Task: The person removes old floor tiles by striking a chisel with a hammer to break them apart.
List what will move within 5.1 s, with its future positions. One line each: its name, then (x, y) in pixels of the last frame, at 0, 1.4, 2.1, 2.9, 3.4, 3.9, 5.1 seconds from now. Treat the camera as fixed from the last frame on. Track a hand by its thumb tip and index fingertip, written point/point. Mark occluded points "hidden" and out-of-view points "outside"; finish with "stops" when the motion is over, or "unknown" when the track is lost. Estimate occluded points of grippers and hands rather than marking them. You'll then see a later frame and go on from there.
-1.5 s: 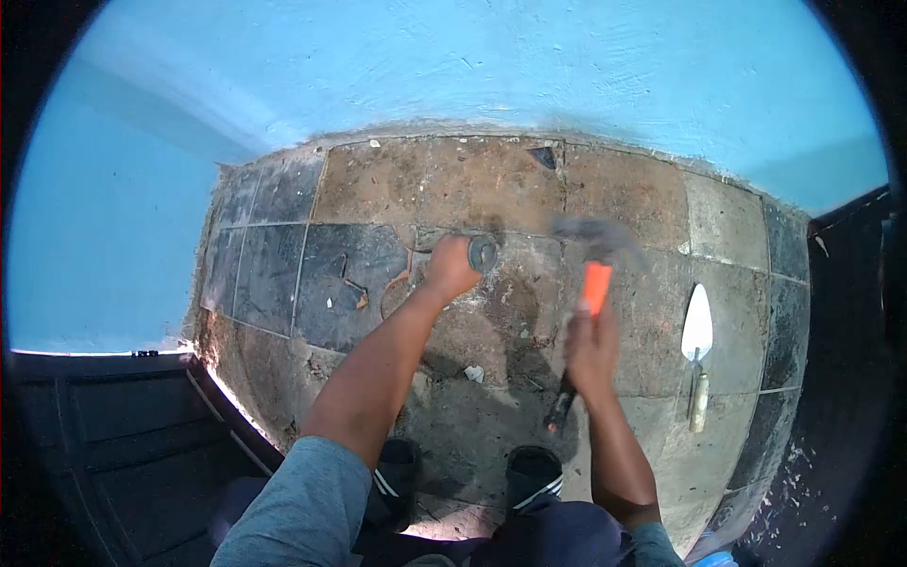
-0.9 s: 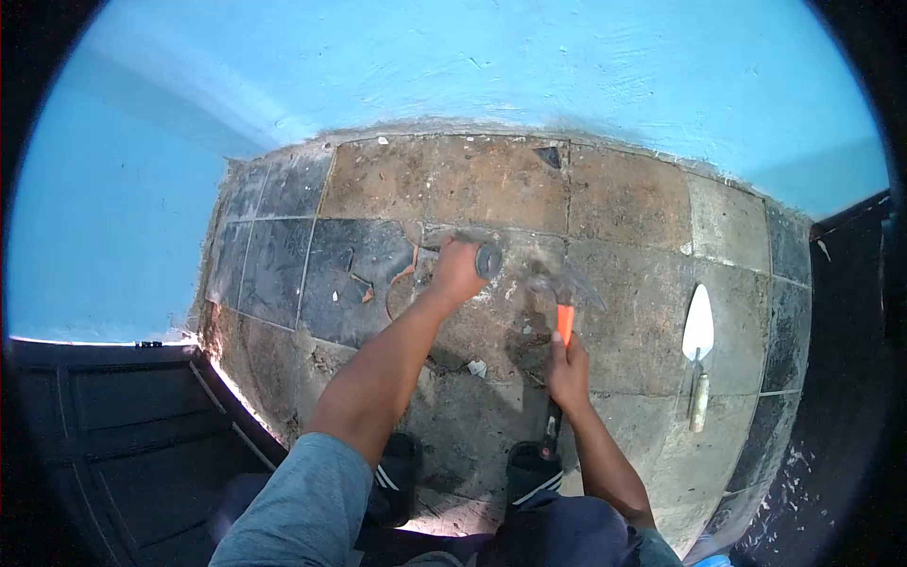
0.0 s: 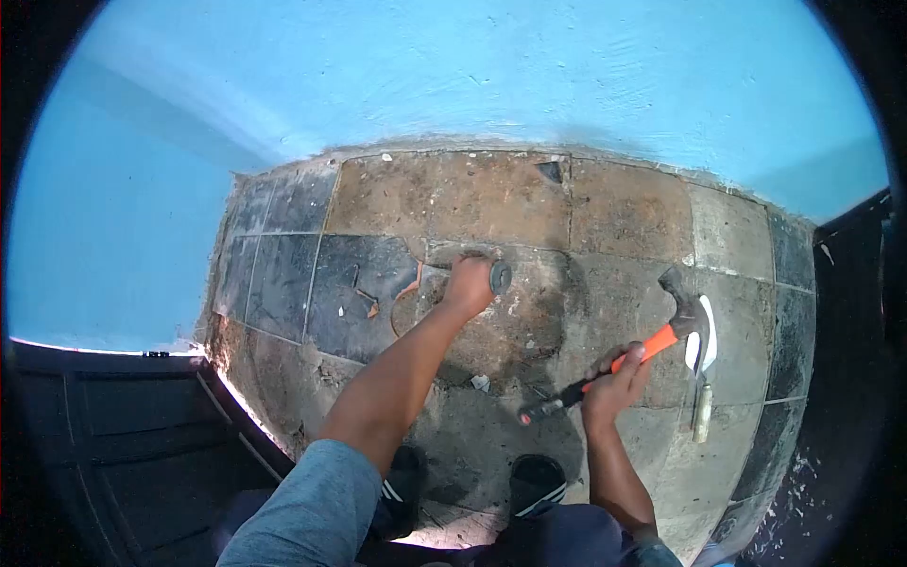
claw hammer with orange and black handle: (645, 349) (622, 429) (622, 429) (622, 429) (622, 429) (622, 429) (647, 437)
steel chisel with round hand guard: (475, 274) (402, 405) (351, 466) (355, 494) (388, 424) (471, 217) (495, 219)
pointed steel trowel with pale handle: (701, 357) (701, 360) (387, 257) (395, 315) (535, 314) (673, 278) (627, 250)
left hand: (494, 284)/(493, 275) (421, 425)/(417, 415) (375, 480)/(371, 473) (377, 512)/(381, 501) (404, 442)/(403, 426) (487, 228)/(481, 224) (533, 222)/(537, 224)
right hand: (634, 344)/(612, 352) (700, 409)/(719, 401) (434, 281)/(427, 255) (446, 347)/(437, 318) (563, 365)/(575, 339) (674, 350)/(681, 346) (598, 393)/(613, 383)

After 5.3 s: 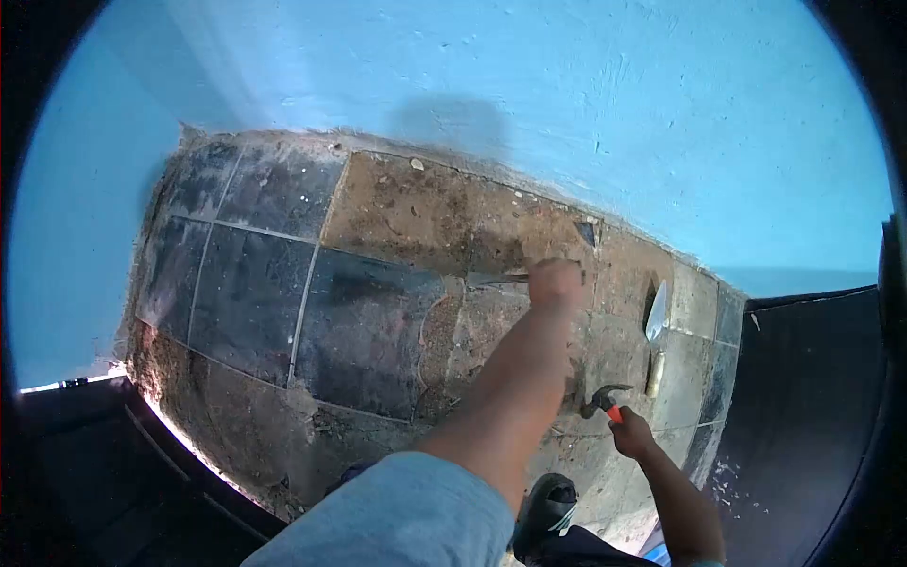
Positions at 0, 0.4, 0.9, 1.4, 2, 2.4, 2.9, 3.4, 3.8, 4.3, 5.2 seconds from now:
claw hammer with orange and black handle: (615, 417) (616, 418) (694, 353) (621, 274) (601, 304) (596, 363) (637, 298) (710, 291) (615, 351) (605, 374) (699, 294)
steel chisel with round hand guard: (530, 278) (520, 262) (516, 251) (518, 246) (519, 258) (516, 249) (515, 260) (517, 262) (522, 285) (522, 262) (517, 249)
left hand: (569, 281)/(568, 286) (534, 261)/(535, 266) (527, 250)/(520, 247) (526, 250)/(514, 251) (526, 259)/(520, 254) (531, 251)/(525, 244) (527, 258)/(521, 255) (533, 262)/(523, 257) (538, 295)/(533, 289) (533, 271)/(523, 264) (528, 259)/(518, 251)
right hand: (613, 425)/(619, 417) (612, 425)/(618, 419) (701, 332)/(693, 324) (624, 260)/(626, 254) (607, 287)/(604, 287) (599, 349)/(593, 347) (645, 265)/(650, 257) (729, 259)/(717, 252) (626, 325)/(613, 322) (615, 351)/(604, 348) (728, 246)/(711, 251)

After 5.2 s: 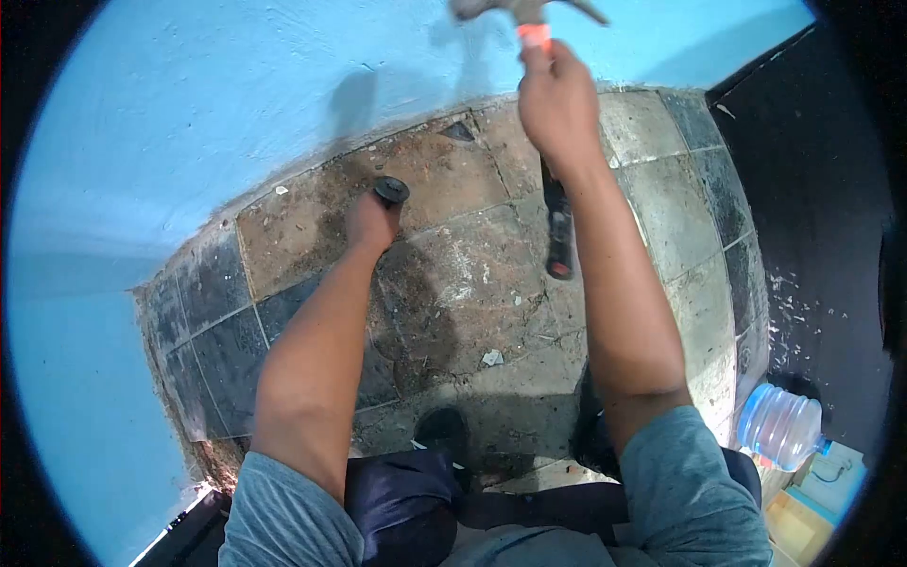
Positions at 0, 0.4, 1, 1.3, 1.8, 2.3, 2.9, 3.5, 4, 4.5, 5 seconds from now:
claw hammer with orange and black handle: (547, 120) (480, 236) (506, 281) (502, 283) (553, 252) (577, 216) (561, 220) (514, 276) (543, 274) (534, 259) (499, 276)
steel chisel with round hand guard: (384, 200) (351, 253) (347, 222) (368, 233) (390, 244) (391, 251) (391, 248) (388, 244) (398, 247) (399, 244) (407, 248)
left hand: (398, 201)/(389, 200) (360, 260)/(352, 256) (372, 216)/(358, 211) (395, 234)/(382, 227) (408, 249)/(395, 241) (399, 251)/(400, 247) (401, 246)/(402, 244) (410, 244)/(398, 238) (422, 255)/(404, 248) (420, 254)/(406, 242) (422, 260)/(408, 249)
right hand: (525, 44)/(524, 65) (467, 216)/(474, 225) (494, 241)/(496, 255) (490, 246)/(486, 255) (557, 207)/(545, 208) (598, 156)/(573, 176) (572, 160)/(555, 187) (500, 225)/(499, 249) (542, 217)/(528, 242) (522, 219)/(520, 235) (484, 247)/(485, 262)

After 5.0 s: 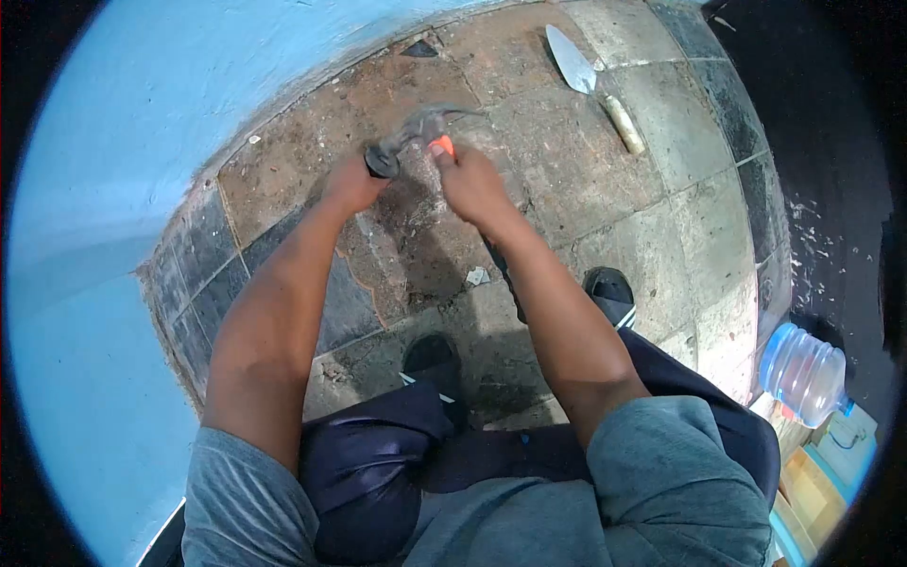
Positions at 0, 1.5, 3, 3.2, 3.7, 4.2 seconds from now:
claw hammer with orange and black handle: (461, 177) (578, 162) (513, 200) (511, 198) (516, 181) (525, 186)
steel chisel with round hand guard: (373, 167) (378, 190) (399, 225) (398, 231) (389, 216) (386, 214)
left hand: (388, 177)/(375, 169) (396, 204)/(382, 194) (434, 225)/(427, 215) (431, 230)/(423, 219) (417, 210)/(408, 196) (413, 204)/(405, 199)
right hand: (437, 146)/(446, 166) (614, 57)/(580, 85) (532, 225)/(517, 236) (530, 229)/(517, 241) (509, 180)/(515, 195) (514, 191)/(517, 187)

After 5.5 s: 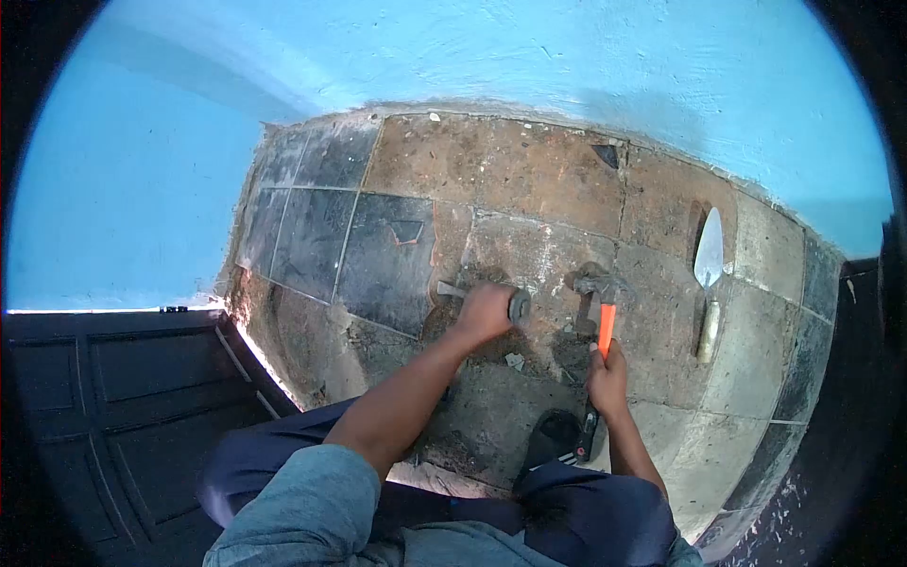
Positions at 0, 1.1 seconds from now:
claw hammer with orange and black handle: (604, 347) (676, 325)
left hand: (515, 311)/(513, 302) (508, 301)/(501, 287)
right hand: (593, 348)/(594, 349) (672, 324)/(659, 328)

